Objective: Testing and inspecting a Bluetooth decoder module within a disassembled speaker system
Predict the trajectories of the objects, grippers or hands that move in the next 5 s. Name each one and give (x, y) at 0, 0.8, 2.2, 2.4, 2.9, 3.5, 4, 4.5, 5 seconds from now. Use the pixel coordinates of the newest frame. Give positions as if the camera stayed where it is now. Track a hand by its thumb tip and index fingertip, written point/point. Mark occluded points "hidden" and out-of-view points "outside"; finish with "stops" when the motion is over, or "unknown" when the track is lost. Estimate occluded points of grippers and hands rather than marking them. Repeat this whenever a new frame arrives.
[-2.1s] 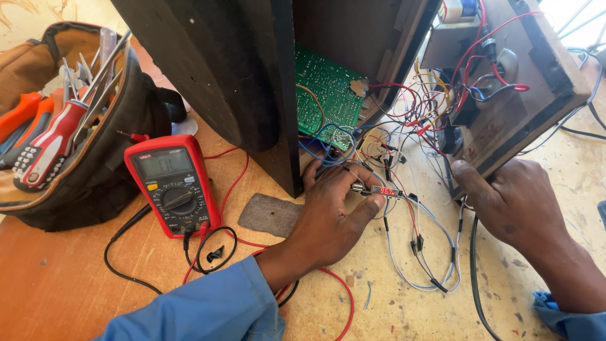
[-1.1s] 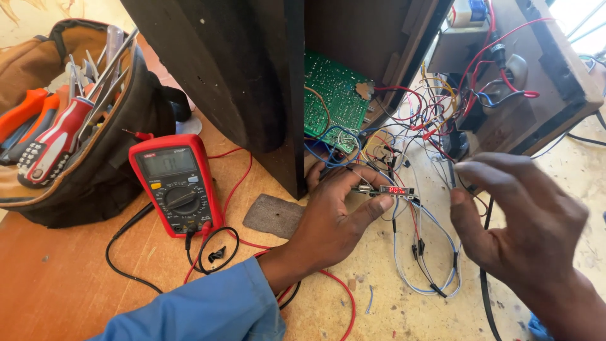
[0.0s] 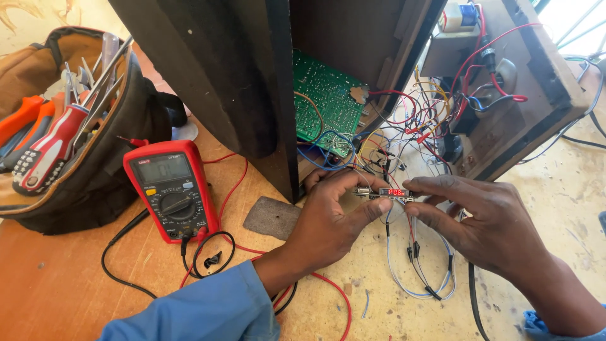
speaker back panel with transformer: (502, 95) (502, 95) (502, 95) (502, 95) (495, 95) (504, 107) (503, 107) stops
right hand: (409, 214)/(410, 188) (411, 211)/(410, 189) (412, 217)/(412, 188) (484, 165)/(522, 185) (468, 166)/(471, 199) (449, 181)/(438, 216) (477, 170)/(545, 149) (447, 191)/(574, 113) (438, 212)/(583, 119)

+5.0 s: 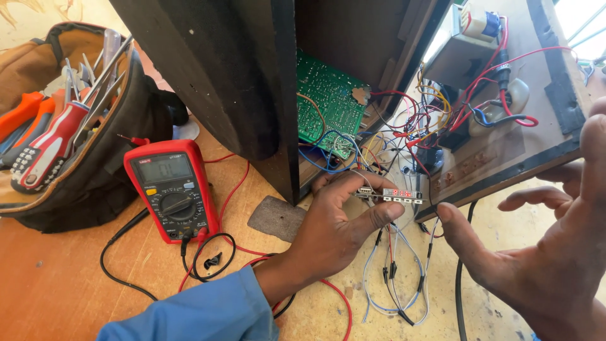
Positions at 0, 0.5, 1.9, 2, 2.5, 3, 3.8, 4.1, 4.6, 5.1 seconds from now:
Bluetooth decoder module with red display: (390, 195) (399, 213) (436, 197) (437, 197) (440, 200) (437, 200) stops
left hand: (398, 207)/(393, 195) (403, 227)/(374, 212) (440, 207)/(445, 198) (441, 204)/(448, 196) (445, 208)/(450, 198) (447, 216)/(452, 202) (448, 215)/(452, 202) (446, 213)/(451, 197) (446, 215)/(451, 197) (448, 219)/(449, 198)
right hand: (442, 215)/(593, 124) (459, 206)/(587, 127) (455, 221)/(471, 183) (464, 214)/(473, 185) (460, 220)/(476, 191) (462, 212)/(473, 192) (462, 209)/(475, 187) stops

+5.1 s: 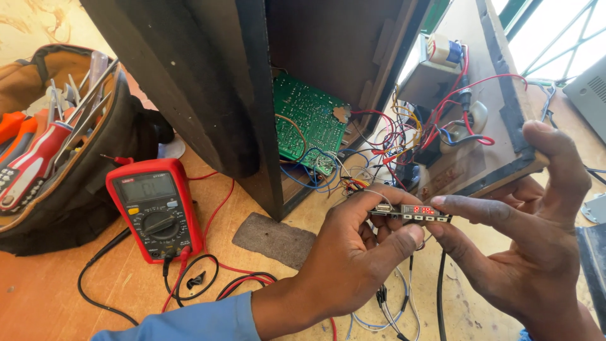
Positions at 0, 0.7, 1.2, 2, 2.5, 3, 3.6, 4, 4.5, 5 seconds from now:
left hand: (421, 233)/(422, 213) (419, 223)/(422, 211) stops

